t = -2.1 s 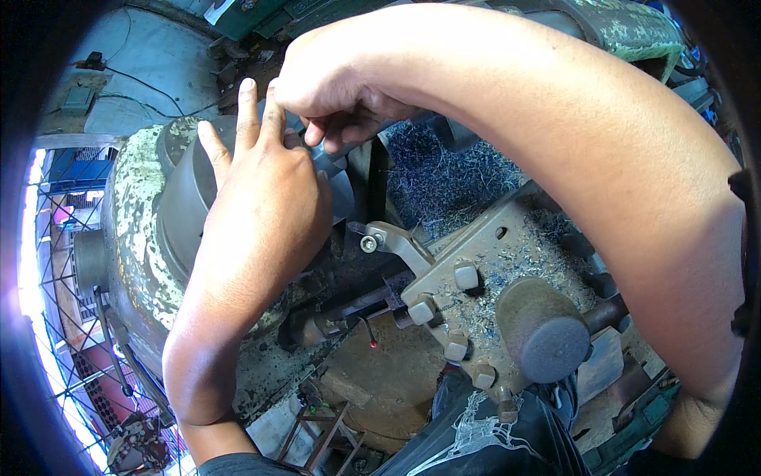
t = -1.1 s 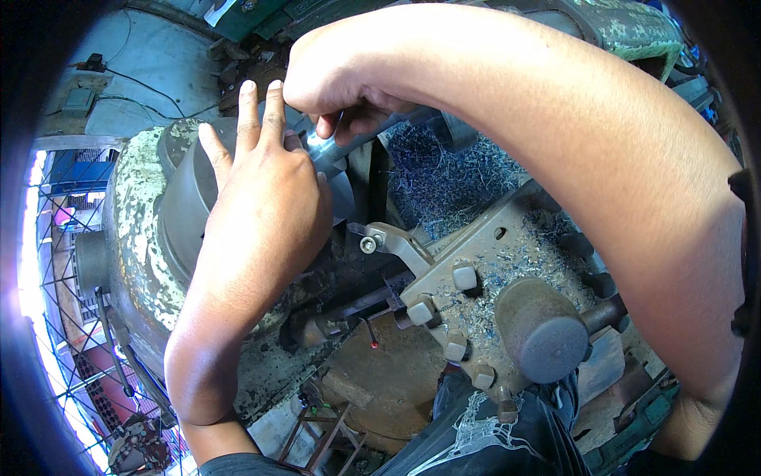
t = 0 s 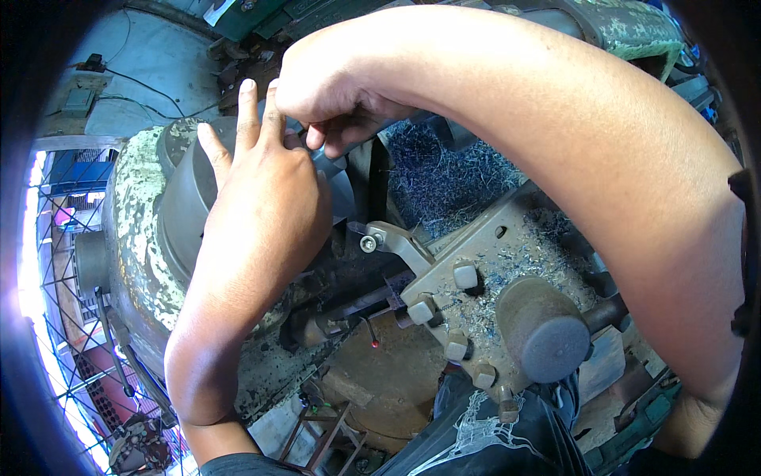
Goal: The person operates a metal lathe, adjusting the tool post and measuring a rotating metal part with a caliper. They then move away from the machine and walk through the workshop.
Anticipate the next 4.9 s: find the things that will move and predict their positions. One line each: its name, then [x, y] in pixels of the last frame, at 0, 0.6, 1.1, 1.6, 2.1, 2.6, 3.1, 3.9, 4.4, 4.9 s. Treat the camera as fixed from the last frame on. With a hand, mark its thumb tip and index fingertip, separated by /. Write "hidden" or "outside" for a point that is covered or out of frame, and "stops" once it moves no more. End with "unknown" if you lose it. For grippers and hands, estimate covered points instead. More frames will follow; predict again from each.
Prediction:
left hand: [299, 178]/[295, 133] [301, 175]/[298, 131] [305, 172]/[296, 136] [309, 170]/[297, 120] [278, 107]/[280, 78] [106, 355]/[106, 352] [184, 397]/[180, 391] [228, 415]/[229, 411] [426, 374]/[420, 374] [439, 383]/[435, 376]
right hand: [278, 95]/[303, 125] [277, 100]/[299, 128] [286, 101]/[310, 125] [314, 121]/[316, 117] [320, 78]/[303, 67] unknown

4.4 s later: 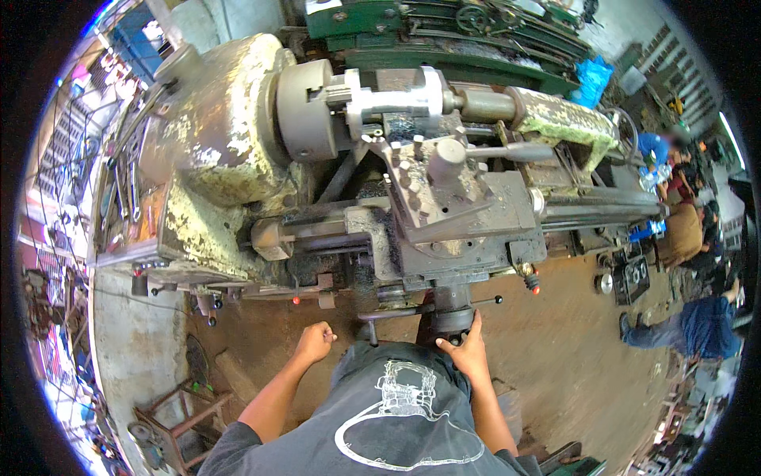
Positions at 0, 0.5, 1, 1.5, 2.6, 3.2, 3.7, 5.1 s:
left hand: [333, 334]/[328, 335] [356, 300]/[353, 296] [643, 408]/[629, 400] [560, 422]/[560, 411] [303, 336]/[301, 342] [323, 317]/[320, 329] [323, 337]/[318, 347] [343, 306]/[340, 310]
right hand: [440, 342]/[481, 312] [453, 333]/[485, 303] [464, 331]/[489, 306] [455, 329]/[482, 306] [444, 333]/[472, 311] [462, 325]/[485, 306] [462, 325]/[493, 299] [425, 318]/[467, 299]

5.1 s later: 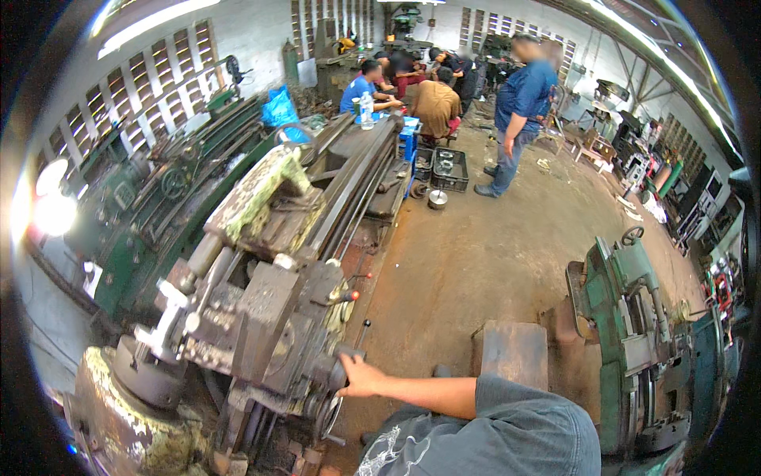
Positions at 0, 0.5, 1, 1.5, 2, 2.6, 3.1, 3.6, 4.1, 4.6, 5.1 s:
black smartphone: hidden hidden hidden hidden hidden hidden hidden hidden hidden [505, 141] [484, 97]
left hand: [319, 446]/[321, 450] [401, 385]/[400, 387] [450, 315]/[448, 318] [434, 278]/[437, 285] [438, 241]/[438, 245] [486, 207]/[487, 209] [475, 175]/[472, 178] [456, 156]/[451, 158] [395, 124]/[394, 127] [370, 135]/[368, 135] [364, 137]/[364, 134]
right hand: [339, 394]/[343, 353] [493, 332]/[500, 331] [496, 352]/[498, 362] [493, 320]/[491, 326] [516, 266]/[514, 269] [516, 208]/[514, 210] [529, 204]/[529, 207] [515, 170]/[513, 176] [512, 155]/[513, 164] [507, 135]/[503, 144] [491, 93]/[480, 95]

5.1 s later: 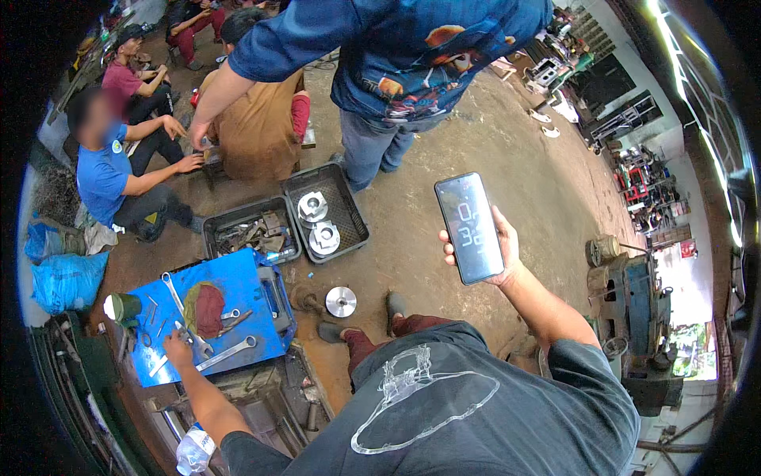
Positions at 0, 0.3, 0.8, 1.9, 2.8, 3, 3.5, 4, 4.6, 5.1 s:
steel vernier caliper: [163, 361] [160, 331] hidden outside outside outside outside outside outside outside
black smartphone: [468, 228] [477, 232] [475, 270] hidden hidden hidden hidden hidden hidden hidden
left hand: [182, 341]/[176, 331] [163, 336]/[156, 325] [169, 339]/[148, 351] outside outside outside outside outside outside outside
right hand: [494, 206]/[451, 212] [504, 213]/[458, 219] [469, 266]/[465, 268] [444, 404]/[435, 405] outside outside outside outside outside outside

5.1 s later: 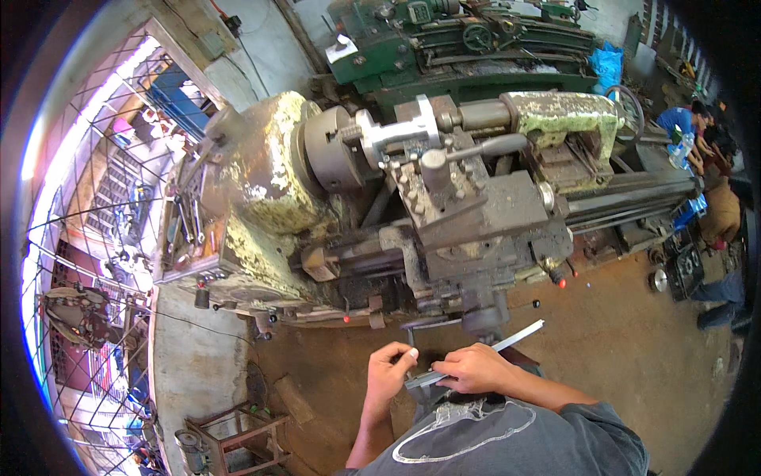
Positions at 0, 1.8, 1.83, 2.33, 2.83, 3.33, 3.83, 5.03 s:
steel vernier caliper: [470, 359] [626, 230] [625, 219] [519, 73] [367, 84] [366, 127] [373, 120] [369, 120]
left hand: [415, 351]/[415, 356] [609, 229]/[605, 225] [611, 217]/[606, 214] [500, 62]/[491, 66] [354, 94]/[345, 98] [364, 149]/[361, 147] [365, 139]/[369, 133] [367, 142]/[365, 137]
right hand: [441, 384]/[444, 370] [619, 241]/[616, 226] [623, 233]/[618, 211] [507, 60]/[502, 67] [379, 82]/[369, 74] [366, 115]/[360, 108] [370, 113]/[370, 108] [371, 122]/[366, 115]

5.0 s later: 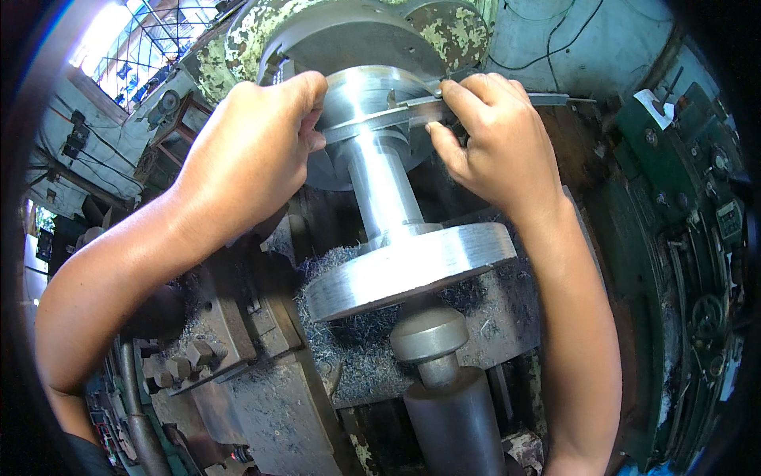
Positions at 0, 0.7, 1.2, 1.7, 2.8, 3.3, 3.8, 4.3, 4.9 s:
steel vernier caliper: [416, 112] [407, 110] [408, 109] [408, 111] [408, 110] outside hidden outside outside
left hand: [310, 132]/[301, 122] [308, 130]/[291, 116] [309, 133]/[287, 122] [306, 128]/[284, 119] [311, 134]/[285, 125] outside/[285, 23] unknown
right hand: [436, 123]/[455, 106] [424, 107]/[451, 100] [453, 109]/[437, 79] [453, 112]/[446, 89] [450, 112]/[438, 82] [577, 20]/outside unknown

